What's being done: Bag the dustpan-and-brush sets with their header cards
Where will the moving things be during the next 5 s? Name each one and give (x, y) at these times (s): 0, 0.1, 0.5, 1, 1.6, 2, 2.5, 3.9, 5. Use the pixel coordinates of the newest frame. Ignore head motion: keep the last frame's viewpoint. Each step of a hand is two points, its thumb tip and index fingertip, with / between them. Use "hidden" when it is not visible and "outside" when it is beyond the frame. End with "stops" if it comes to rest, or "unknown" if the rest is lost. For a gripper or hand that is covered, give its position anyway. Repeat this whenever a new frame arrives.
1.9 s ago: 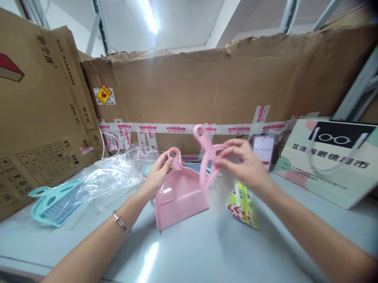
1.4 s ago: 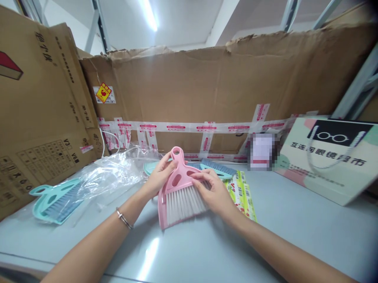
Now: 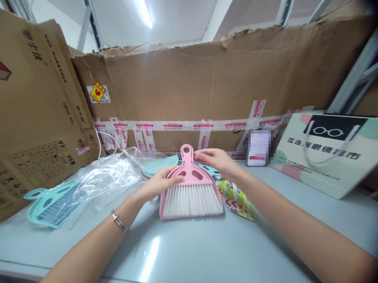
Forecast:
pink dustpan: (190, 189) (188, 188) (188, 182) (185, 172) (191, 178) (188, 170) (222, 157) (198, 189) (201, 175)
pink brush with white bristles: (190, 186) (188, 186) (188, 179) (184, 168) (189, 170) (184, 163) (218, 151) (192, 175) (197, 168)
green printed header card: (242, 202) (242, 202) (245, 197) (322, 194) (197, 185) (195, 172) (228, 162) (212, 186) (210, 180)
clear plastic bag: hidden hidden hidden hidden hidden hidden hidden (177, 141) (193, 168)
left hand: (185, 178)/(189, 168) (183, 176)/(188, 168) (182, 172)/(185, 165) (180, 165)/(181, 161) (193, 179)/(189, 163) (189, 174)/(181, 161) (162, 155)/(163, 153) (167, 168)/(175, 166) (198, 182)/(188, 163)
right hand: (198, 153)/(195, 154) (209, 153)/(208, 154) (239, 186)/(248, 186) (282, 165)/(283, 177) (210, 172)/(214, 174) (218, 169)/(227, 169) (226, 165)/(228, 159) (215, 180)/(209, 175) (212, 179)/(211, 174)

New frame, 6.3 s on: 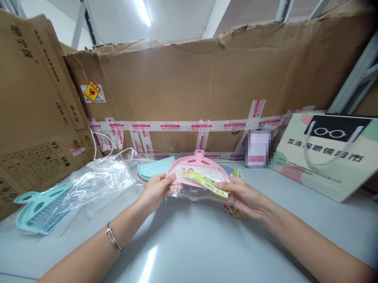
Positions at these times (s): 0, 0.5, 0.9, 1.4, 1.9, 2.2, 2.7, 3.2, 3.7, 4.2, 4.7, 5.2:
pink dustpan: (198, 171) (198, 169) (197, 166) (193, 158) (199, 159) (199, 161) (193, 161) (199, 159) (202, 166) (229, 177) (267, 193) (321, 214)
pink brush with white bristles: (199, 167) (199, 165) (198, 161) (193, 151) (199, 154) (199, 154) (193, 154) (199, 155) (200, 161) hidden hidden hidden
green printed header card: (202, 182) (195, 174) (197, 168) (190, 165) (191, 170) (196, 169) (194, 173) (199, 177) (203, 185) (239, 197) (283, 213) (338, 232)
clear plastic bag: (198, 179) (198, 180) (196, 173) (190, 161) (195, 162) (196, 163) (193, 163) (197, 162) (200, 170) (228, 181) (266, 197) (321, 219)
teal dustpan: (155, 167) (155, 167) (155, 167) (155, 167) (155, 167) (155, 167) (155, 167) (155, 167) (155, 167) (160, 168) (161, 169) (221, 214)
left hand: (179, 174)/(177, 180) (178, 174)/(175, 181) (168, 167)/(166, 150) (177, 176)/(175, 172) (182, 181)/(180, 172) (182, 179)/(180, 171) (176, 171)/(175, 170) (176, 173)/(163, 153) (177, 178)/(170, 161) (151, 177)/(166, 170) (151, 172)/(155, 178) (186, 217)/(196, 228)
right hand: (214, 184)/(209, 176) (214, 182)/(209, 174) (215, 179)/(213, 174) (218, 209)/(212, 163) (213, 181)/(223, 150) (219, 172)/(224, 151) (225, 205)/(215, 158) (221, 172)/(227, 154) (220, 170)/(217, 169) unknown

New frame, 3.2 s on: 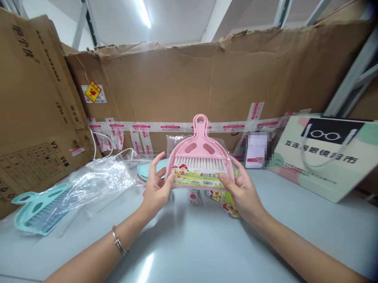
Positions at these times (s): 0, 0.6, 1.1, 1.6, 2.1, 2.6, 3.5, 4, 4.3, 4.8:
pink dustpan: (200, 160) (203, 167) (231, 178) (267, 192) (312, 210) stops
pink brush with white bristles: (200, 156) (201, 162) hidden hidden hidden (306, 203) stops
green printed header card: (200, 177) (204, 185) (236, 197) (277, 211) (331, 230) stops
clear plastic bag: (198, 163) (201, 170) (230, 182) (266, 196) (312, 215) stops
teal dustpan: (146, 169) (146, 169) (160, 168) (161, 170) (223, 213) (202, 194) (181, 184) (177, 181) (180, 185) (188, 198)
teal brush with blue bristles: hidden hidden (212, 172) (212, 172) hidden hidden (219, 153) (230, 184) (190, 192) (189, 193)
left hand: (177, 174)/(164, 153) (178, 178)/(171, 161) (151, 178)/(166, 171) (151, 172)/(155, 178) (188, 217)/(197, 228) (172, 167)/(183, 168) (169, 168)/(172, 163) (165, 166)/(168, 161) (174, 169)/(179, 165) (179, 175)/(185, 168)
right hand: (221, 173)/(227, 155) (220, 171)/(217, 170) unknown

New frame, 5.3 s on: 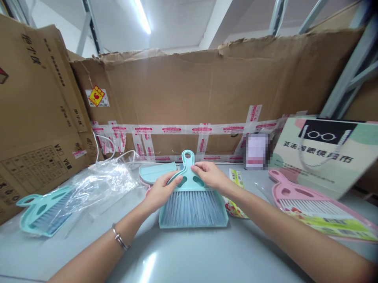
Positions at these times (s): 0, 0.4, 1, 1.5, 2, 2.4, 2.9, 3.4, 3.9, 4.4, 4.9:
teal dustpan: (193, 197) (191, 194) (188, 194) (189, 191) (189, 189) (172, 167) (181, 175) (188, 182) (201, 183) (217, 178) (213, 186)
teal brush with blue bristles: (192, 193) (190, 191) (188, 191) (188, 190) (189, 188) (171, 164) (180, 171) (186, 176) (197, 177) (213, 172) (208, 179)
green printed header card: (205, 221) (205, 221) (205, 221) (205, 221) (205, 221) (206, 208) (213, 229) (193, 187) (206, 189) (223, 181) (220, 189)
clear plastic bag: hidden hidden hidden hidden hidden hidden hidden hidden (108, 180) (87, 189) (61, 222)
left hand: (183, 176)/(188, 171) (181, 173)/(185, 169) (180, 172)/(185, 167) (181, 171)/(186, 166) (184, 175)/(187, 167) (158, 158)/(158, 155) (168, 163)/(168, 161) (187, 181)/(176, 166) (195, 183)/(184, 169) (135, 175)/(128, 178) (113, 185)/(106, 177)
right hand: (187, 168)/(196, 176) (188, 164)/(188, 170) (188, 183)/(192, 178) (190, 181)/(194, 179) (192, 177)/(193, 173) (211, 193)/(215, 185) (216, 200)/(218, 190) (198, 178)/(206, 175) (206, 186)/(203, 181) (220, 179)/(221, 172) (218, 186)/(215, 179)

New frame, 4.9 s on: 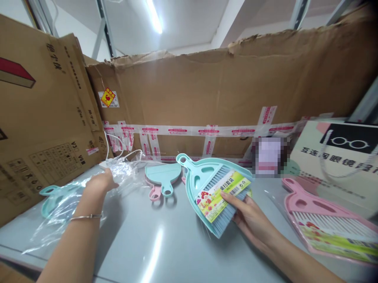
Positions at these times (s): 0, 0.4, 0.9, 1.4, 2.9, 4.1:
teal dustpan: (216, 191) (216, 192) (217, 195) (214, 198) (206, 194) (205, 178)
teal brush with blue bristles: (211, 184) (211, 185) (212, 190) (210, 193) (203, 186) (205, 176)
green printed header card: (223, 196) (224, 196) (229, 203) (229, 212) (207, 190) (203, 173)
clear plastic bag: (74, 212) (77, 213) (123, 164) (170, 158) (202, 186) (205, 177)
left hand: (120, 182)/(114, 174) (108, 186)/(109, 179) (153, 158)/(156, 153) (169, 145)/(171, 137) (197, 192)/(196, 189) (189, 185)/(187, 183)
right hand: (221, 191)/(219, 184) (222, 192)/(219, 185) (226, 192)/(219, 187) (228, 198)/(220, 192) (228, 184)/(226, 180) (223, 188)/(225, 189)

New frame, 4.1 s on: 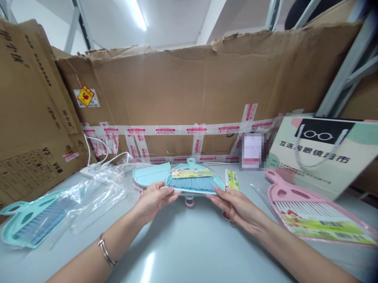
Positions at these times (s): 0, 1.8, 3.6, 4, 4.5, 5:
teal dustpan: (194, 178) (193, 169) (306, 205) (308, 209) stops
teal brush with blue bristles: (193, 177) (193, 164) (306, 203) (311, 211) stops
green printed header card: (191, 174) (193, 171) (312, 206) (319, 216) stops
clear plastic bag: (193, 180) (192, 173) (308, 214) stops
teal dustpan: (151, 175) (151, 175) (151, 175) (151, 175) (148, 183) (151, 184)
left hand: (177, 188)/(176, 186) (172, 184)/(168, 178) (158, 173)/(163, 168) (151, 168)/(155, 166) (161, 211)/(168, 195) (110, 165)/(100, 172)

